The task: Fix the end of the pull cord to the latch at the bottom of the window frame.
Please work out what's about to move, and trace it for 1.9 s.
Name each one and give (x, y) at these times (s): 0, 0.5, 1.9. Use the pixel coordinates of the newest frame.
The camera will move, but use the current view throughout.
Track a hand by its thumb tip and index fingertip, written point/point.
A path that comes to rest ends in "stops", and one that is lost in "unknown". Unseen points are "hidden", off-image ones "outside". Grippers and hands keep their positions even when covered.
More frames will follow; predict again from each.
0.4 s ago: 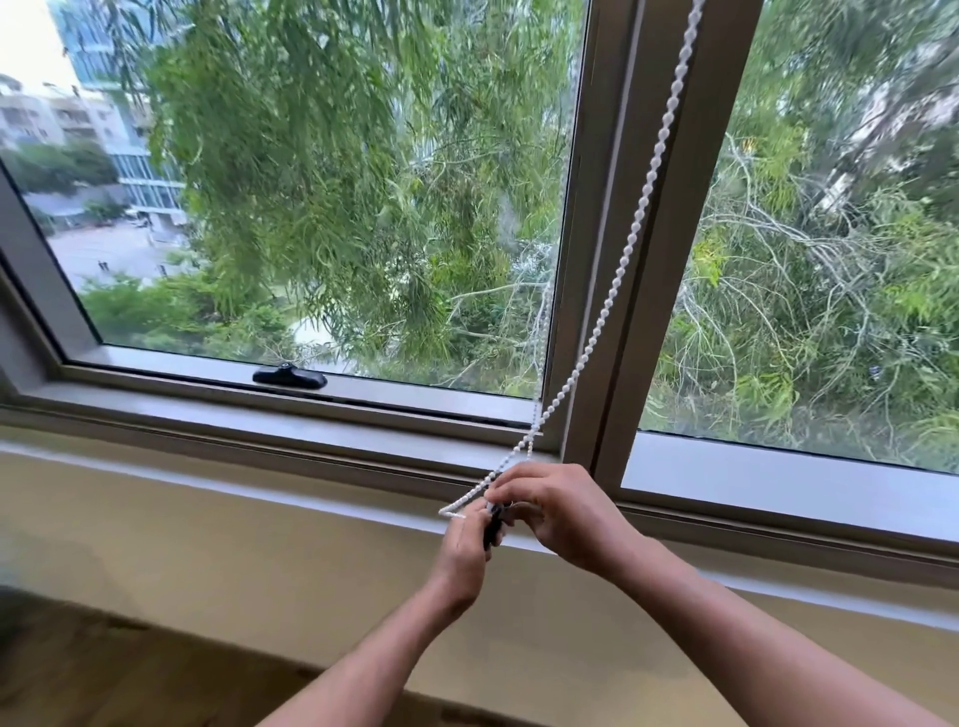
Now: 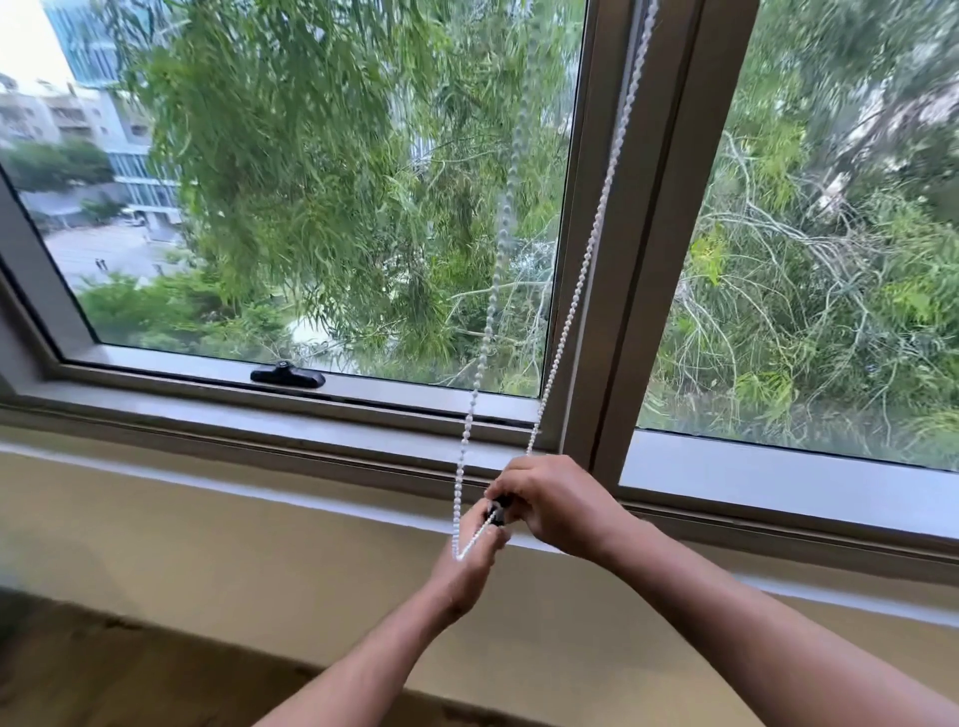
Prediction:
white beaded pull cord: (578, 288) (544, 286) (640, 296)
small black cord clip: (499, 511) (499, 512) (565, 566)
left hand: (503, 534)/(521, 522) (514, 529)/(506, 491) (560, 545)/(566, 543)
right hand: (508, 505)/(488, 493) (519, 509)/(500, 493) (574, 566)/(571, 541)

